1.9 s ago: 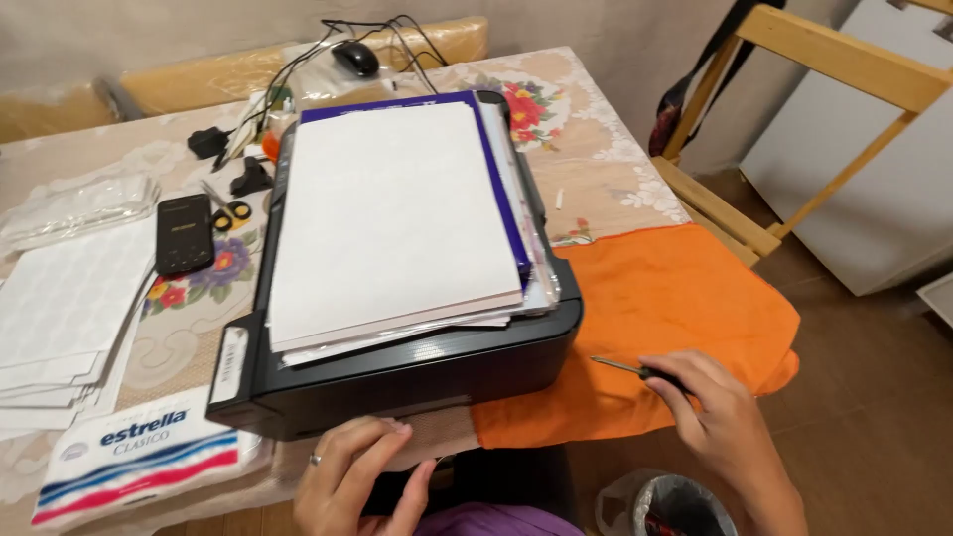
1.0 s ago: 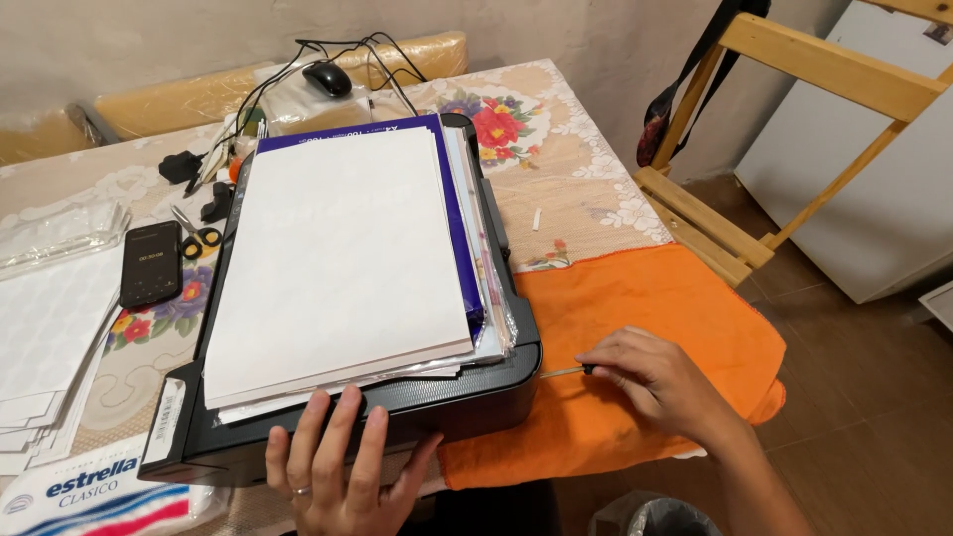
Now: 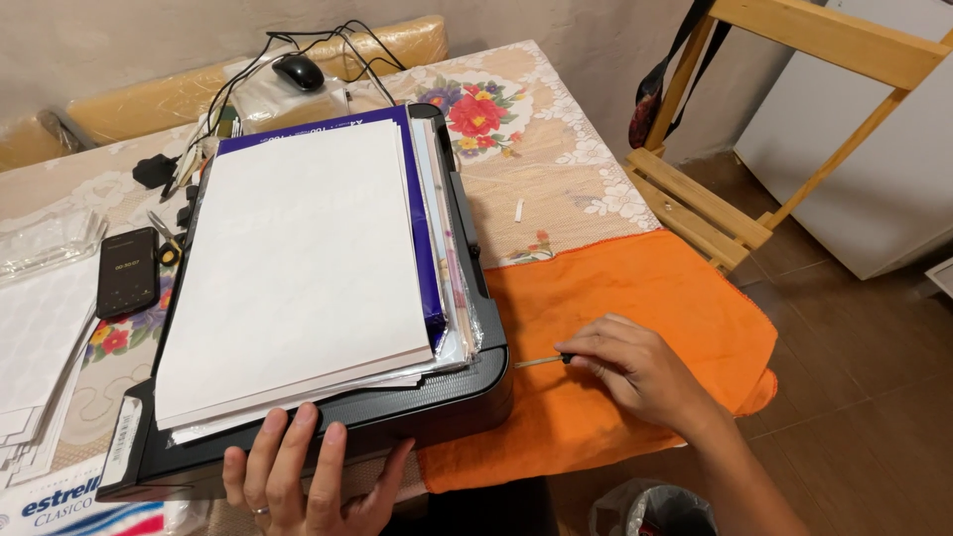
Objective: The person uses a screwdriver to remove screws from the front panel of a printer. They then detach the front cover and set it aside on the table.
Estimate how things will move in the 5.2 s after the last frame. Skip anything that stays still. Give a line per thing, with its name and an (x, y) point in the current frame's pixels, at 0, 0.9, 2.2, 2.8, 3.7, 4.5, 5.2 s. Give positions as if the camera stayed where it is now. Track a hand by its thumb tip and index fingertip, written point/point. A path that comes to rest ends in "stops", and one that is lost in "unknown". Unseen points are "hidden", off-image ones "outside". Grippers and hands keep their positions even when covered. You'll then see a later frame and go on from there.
right hand: (576, 362)/(558, 348) (574, 356)/(558, 357) (574, 356)/(561, 352) (573, 351)/(560, 346) (571, 357)/(589, 368) (564, 363)/(593, 375) (569, 368)/(557, 327)

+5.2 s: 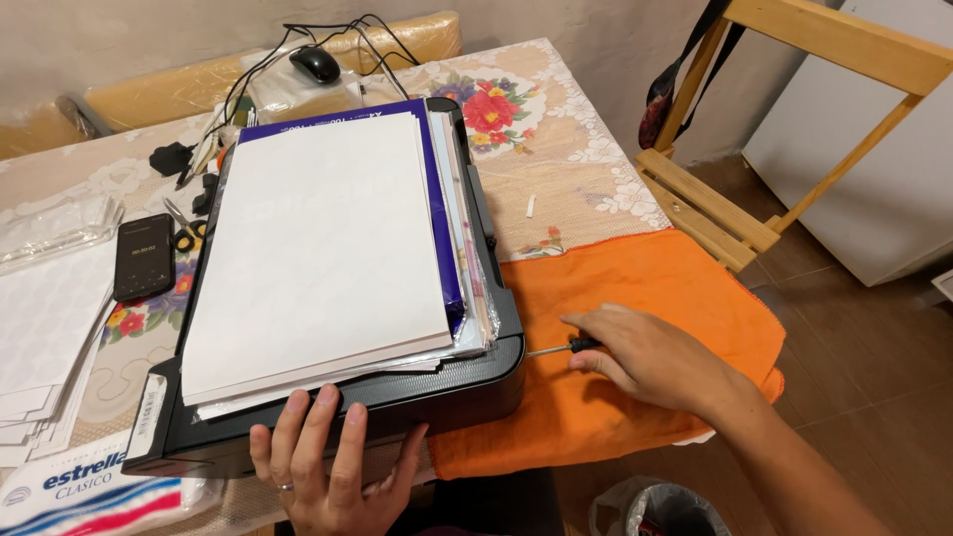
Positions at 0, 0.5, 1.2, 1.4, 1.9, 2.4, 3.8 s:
black-handled screwdriver: (575, 345) (574, 348) (573, 350) (575, 347) (573, 350) (569, 347) (539, 382)
black printer: (337, 290) (331, 296) (326, 295) (321, 298) (311, 299) (290, 299) (281, 287)
right hand: (574, 362)/(562, 322) (569, 351)/(578, 345) (566, 352)/(579, 348) (578, 361)/(573, 322) (574, 366)/(573, 325) (575, 358)/(585, 343) (558, 363)/(558, 378)

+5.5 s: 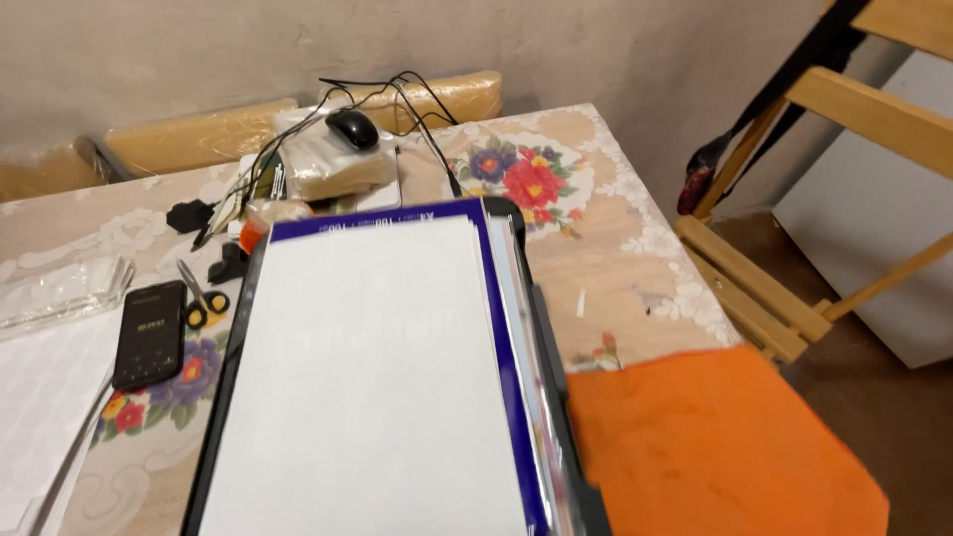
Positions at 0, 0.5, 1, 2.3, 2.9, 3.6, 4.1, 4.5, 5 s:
black printer: (390, 414) (390, 414) (390, 414) (390, 414) (390, 414) (390, 414) (384, 304) stops

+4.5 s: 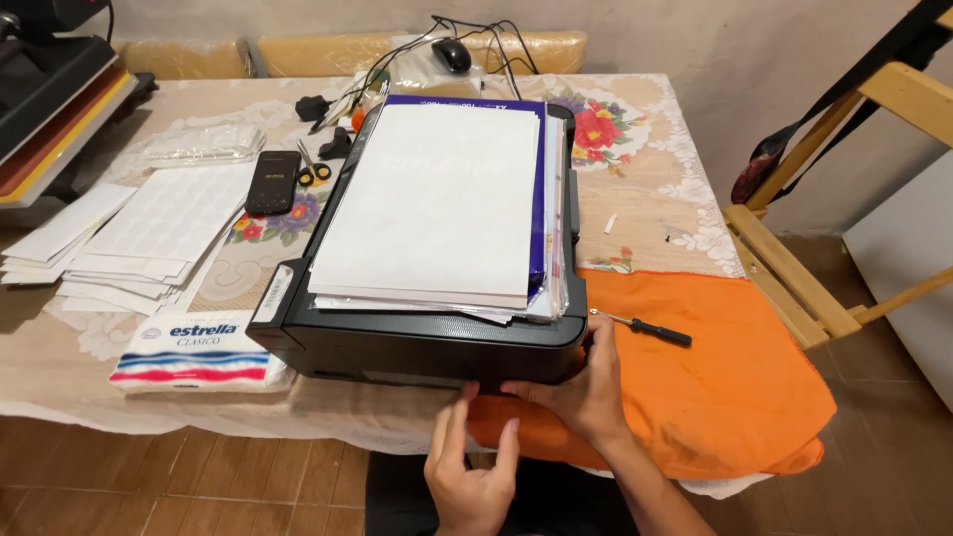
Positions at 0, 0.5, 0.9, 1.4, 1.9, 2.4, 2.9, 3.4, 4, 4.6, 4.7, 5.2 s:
left hand: (510, 419)/(472, 389) (492, 417)/(470, 390) (478, 410)/(467, 386) (469, 404)/(471, 388) (467, 399)/(471, 386) (472, 405)/(474, 390) (468, 401)/(469, 388) (475, 411)/(472, 390) (489, 423)/(465, 393) (464, 409)/(463, 384) stops
right hand: (507, 383)/(571, 334) (514, 387)/(568, 319) (517, 389)/(564, 317) (508, 385)/(574, 331) (514, 390)/(563, 312) (514, 386)/(577, 340) (514, 390)/(568, 328) (514, 391)/(578, 332) (499, 384)/(578, 335) (507, 387)/(570, 326) (509, 389)/(570, 322) (512, 391)/(565, 308)

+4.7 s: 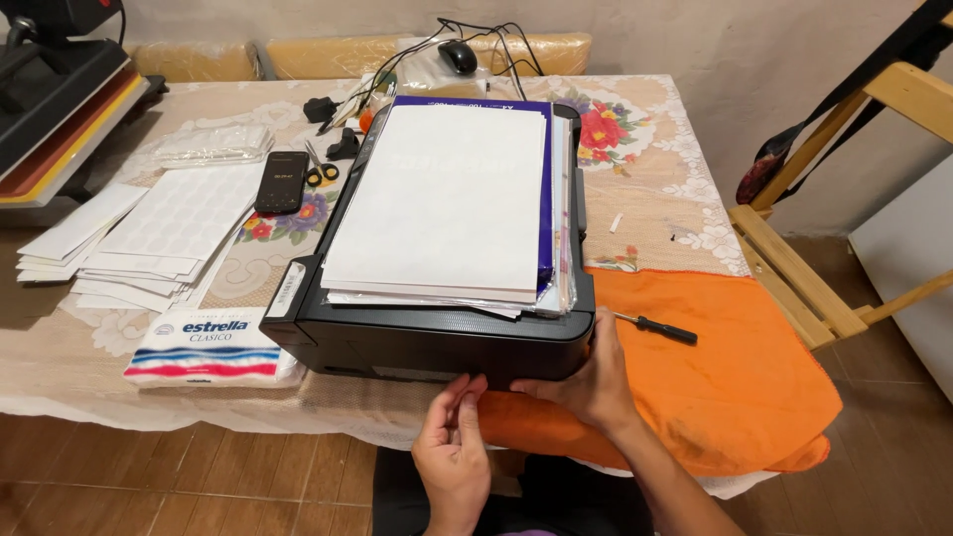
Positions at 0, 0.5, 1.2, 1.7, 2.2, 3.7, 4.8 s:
left hand: (469, 402)/(470, 379) (467, 398)/(469, 378) (468, 399)/(469, 380) (475, 401)/(469, 378) (468, 400)/(469, 378) (482, 417)/(484, 388) (479, 416)/(484, 387)

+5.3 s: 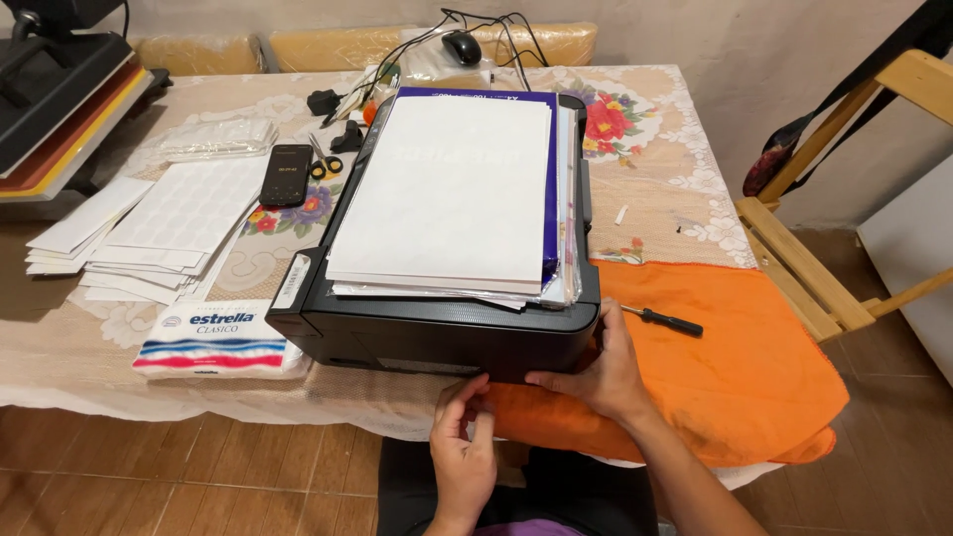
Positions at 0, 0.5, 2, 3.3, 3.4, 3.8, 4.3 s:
left hand: (483, 410)/(489, 378) (495, 408)/(487, 370) (497, 406)/(487, 369) (483, 391)/(472, 376) (485, 390)/(473, 379) (474, 373)/(469, 378) (486, 373)/(470, 380)
right hand: (530, 374)/(581, 317) (521, 364)/(589, 318) (502, 376)/(581, 316) (509, 367)/(591, 312) (509, 369)/(594, 312) (508, 370)/(589, 314) (489, 366)/(588, 315)

